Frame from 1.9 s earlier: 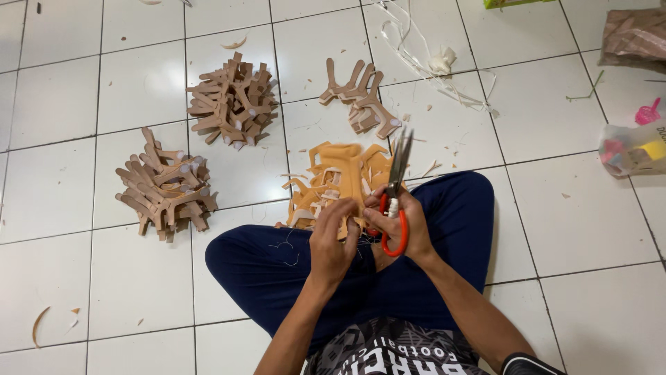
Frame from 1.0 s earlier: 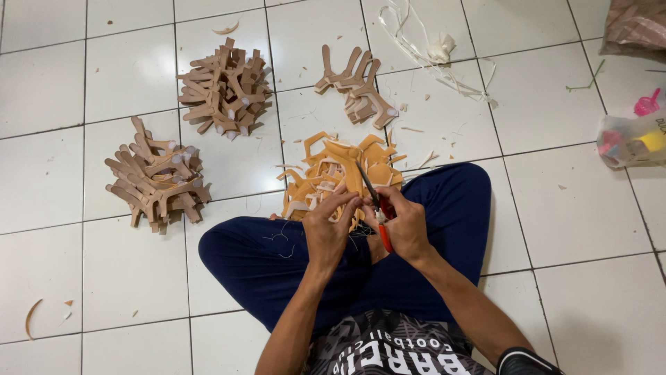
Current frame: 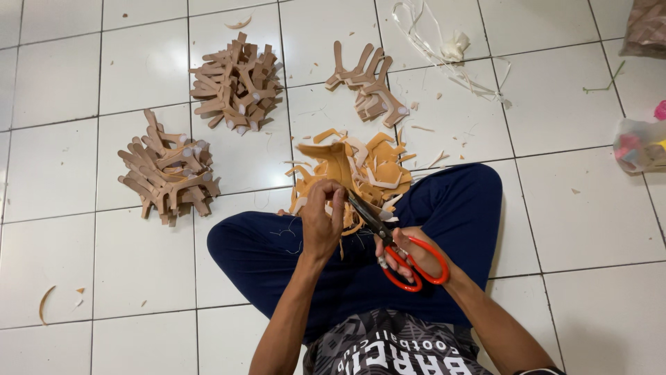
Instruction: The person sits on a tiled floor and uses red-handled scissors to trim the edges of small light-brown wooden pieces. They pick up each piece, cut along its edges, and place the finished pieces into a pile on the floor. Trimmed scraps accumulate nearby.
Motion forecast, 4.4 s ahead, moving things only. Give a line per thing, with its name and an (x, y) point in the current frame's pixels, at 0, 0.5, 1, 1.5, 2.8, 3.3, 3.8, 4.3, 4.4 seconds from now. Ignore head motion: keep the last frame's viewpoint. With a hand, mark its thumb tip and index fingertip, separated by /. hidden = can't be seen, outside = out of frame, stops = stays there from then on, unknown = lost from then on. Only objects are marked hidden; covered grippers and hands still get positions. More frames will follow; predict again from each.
red-handled scissors: (389, 240) (423, 193) (391, 214) (399, 214) (400, 219) (395, 222) (403, 238) (413, 242) (402, 222)
light-brown branched cutout piece: (336, 170) (365, 217) (367, 198) (365, 220) (358, 208) (356, 213) (347, 236) (348, 235) (356, 235)
left hand: (341, 190)/(340, 189) (357, 211)/(358, 216) (358, 201)/(359, 188) (349, 199)/(350, 195) (347, 210)/(354, 203) (341, 204)/(346, 194) (338, 228)/(343, 209) (340, 226)/(344, 209) (353, 226)/(351, 210)
right hand: (401, 231)/(383, 256) (397, 201)/(400, 198) (368, 216)/(380, 196) (377, 227)/(377, 219) (377, 225)/(389, 201) (376, 241)/(379, 224) (389, 260)/(404, 230) (389, 253)/(399, 229) (381, 238)/(385, 217)

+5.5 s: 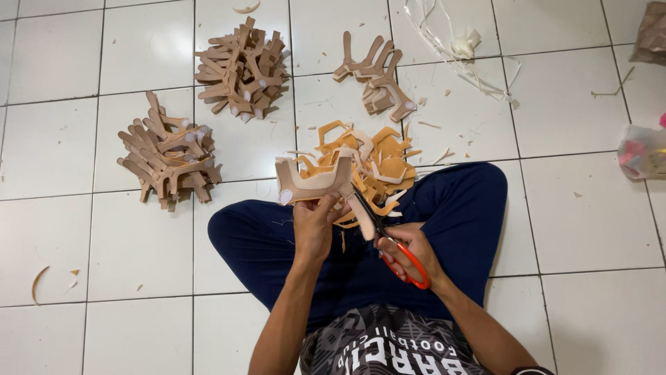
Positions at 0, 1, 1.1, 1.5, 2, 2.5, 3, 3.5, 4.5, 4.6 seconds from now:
red-handled scissors: (385, 235) (388, 239) (387, 239) (385, 231) (387, 238) (387, 235) (391, 242) (392, 253) (387, 246) (385, 245)
light-brown branched cutout piece: (325, 185) (328, 189) (330, 189) (343, 204) (318, 190) (317, 183) (339, 189) (343, 194) (355, 194) (353, 196)
left hand: (334, 193)/(335, 185) (341, 194)/(341, 187) (337, 193)/(338, 187) (355, 205)/(359, 203) (332, 194)/(340, 187) (332, 198)/(339, 190) (340, 213)/(330, 182) (345, 220)/(337, 191) (352, 214)/(339, 181) (355, 214)/(337, 181)
right hand: (381, 240)/(380, 254) (385, 242)/(381, 258) (384, 243)/(381, 257) (385, 228)/(372, 240) (389, 243)/(376, 250) (394, 242)/(379, 253) (387, 250)/(381, 251) (385, 265)/(390, 271) (386, 247)/(377, 258) (385, 246)/(377, 260)

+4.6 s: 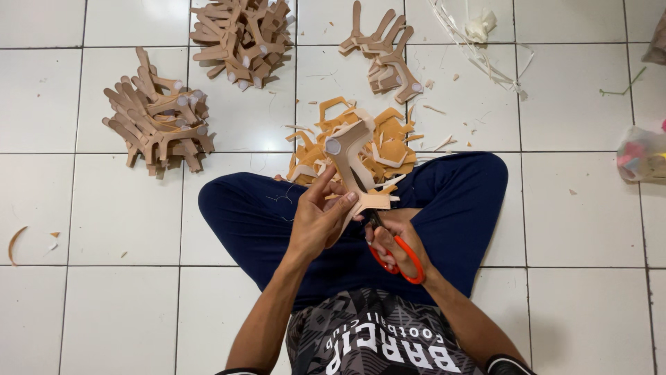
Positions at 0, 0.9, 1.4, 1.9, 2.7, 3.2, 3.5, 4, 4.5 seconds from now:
red-handled scissors: (380, 229) (396, 257) (394, 245) (391, 243) (391, 223) (392, 234) (394, 237) (394, 243) (408, 209)
light-brown branched cutout piece: (352, 177) (363, 198) (373, 199) (381, 198) (340, 196) (341, 192) (343, 195) (346, 206) (214, 116)
left hand: (353, 196)/(336, 161) (341, 170)/(339, 156) (353, 183)/(352, 176) (362, 189)/(362, 186) (340, 175)/(337, 178) (346, 193)/(337, 178) (344, 189)/(338, 180) (346, 195)/(345, 194) (278, 139)/(295, 127)
right hand: (381, 230)/(371, 244) (381, 233)/(375, 251) (386, 226)/(366, 229) (388, 222)/(371, 233) (390, 224)/(382, 239) (391, 248)/(386, 249) (388, 249)/(395, 259) (390, 243)/(383, 258) (412, 201)/(397, 216)

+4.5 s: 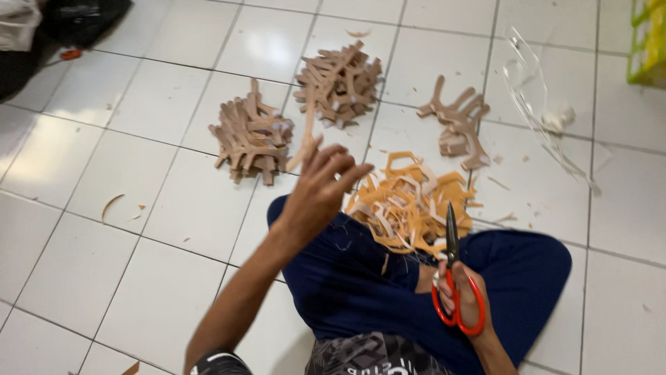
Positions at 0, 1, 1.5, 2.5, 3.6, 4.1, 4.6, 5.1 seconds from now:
red-handled scissors: (454, 271) (478, 213) (467, 208) (420, 252) (486, 235) (468, 239) (476, 234) (472, 235)
light-brown branched cutout piece: (306, 141) (254, 127) stops
light-brown branched cutout piece: (467, 133) (467, 133) (467, 130) (416, 196) (407, 235) (412, 235) (409, 234) (423, 224)
left hand: (351, 172)/(370, 165) (411, 143)/(413, 134) (476, 159)/(485, 145) (402, 194)/(402, 187) (401, 231)/(401, 225) (401, 232)/(403, 225) (399, 228)/(401, 221) (387, 211)/(384, 192)
right hand: (460, 263)/(440, 275) (492, 195)/(458, 196) (482, 191)/(447, 192) (442, 249)/(397, 252) (466, 227)/(468, 229) (440, 238)/(448, 232) (452, 229)/(460, 229) (445, 226)/(456, 221)

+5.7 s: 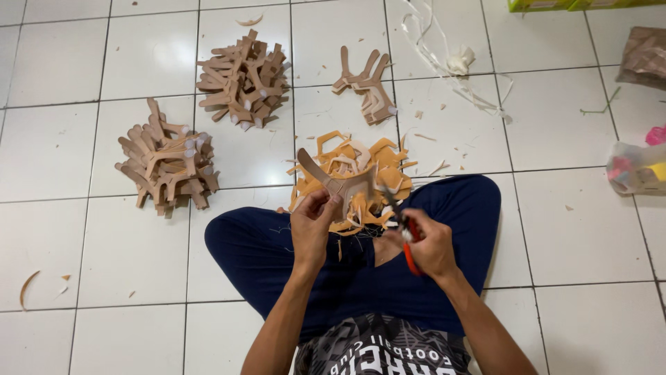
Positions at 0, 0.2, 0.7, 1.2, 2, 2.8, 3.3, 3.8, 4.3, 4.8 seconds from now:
red-handled scissors: (404, 229) (390, 230) (401, 227) (393, 229) (390, 231) (394, 232) (412, 221) (396, 222) (404, 222) (397, 232)
light-brown branched cutout piece: (339, 185) (341, 190) (350, 199) (364, 228) (364, 221) (367, 225) (372, 207) (368, 214) (369, 198) (363, 195)
left hand: (335, 200)/(335, 192) (339, 202)/(338, 194) (346, 211)/(346, 202) (355, 209)/(352, 194) (345, 204)/(348, 205) (346, 206)/(349, 208) (343, 208)/(341, 202) (365, 230)/(363, 222) (338, 212)/(350, 218) (363, 219)/(364, 213)
right hand: (383, 234)/(401, 212) (374, 247)/(393, 221) (381, 237)/(401, 214) (380, 240)/(381, 221) (376, 247)/(396, 222) (383, 244)/(398, 222) (397, 223)/(401, 211) (374, 228)/(382, 214) (379, 228)/(387, 216) (380, 234)/(385, 219)

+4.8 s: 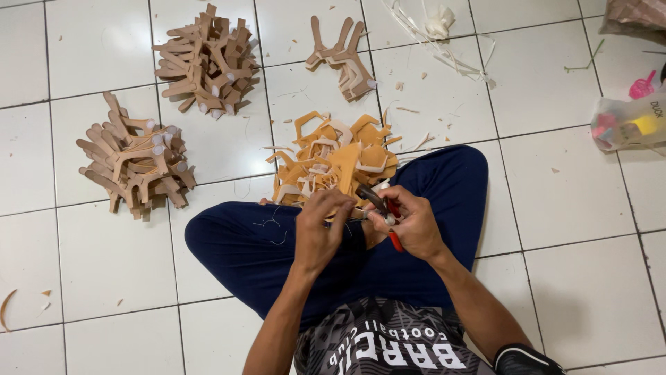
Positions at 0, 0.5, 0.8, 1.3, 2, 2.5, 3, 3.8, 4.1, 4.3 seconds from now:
red-handled scissors: (386, 214) (385, 207) (383, 216) (379, 206) (389, 226) (385, 226) (405, 212) (399, 196) (387, 202) (389, 197)
light-brown branched cutout piece: (348, 179) (351, 201) (359, 174) (341, 169) (320, 185) (315, 188) (310, 185) (358, 237) (364, 243) (364, 240)
left hand: (350, 205)/(350, 199) (338, 203)/(341, 203) (346, 205)/(340, 189) (354, 216)/(340, 206) (334, 198)/(323, 197) (333, 203)/(324, 196) (305, 187)/(302, 181) (339, 206)/(343, 196) (350, 214)/(350, 202) (352, 213)/(354, 202)
right hand: (369, 217)/(372, 201) (368, 205)/(379, 193) (367, 213)/(379, 203) (360, 207)/(368, 193) (372, 234)/(388, 210) (372, 246)/(388, 218) (387, 212)/(390, 206) (377, 205)/(383, 192) (364, 211)/(371, 200) (369, 206)/(375, 195)

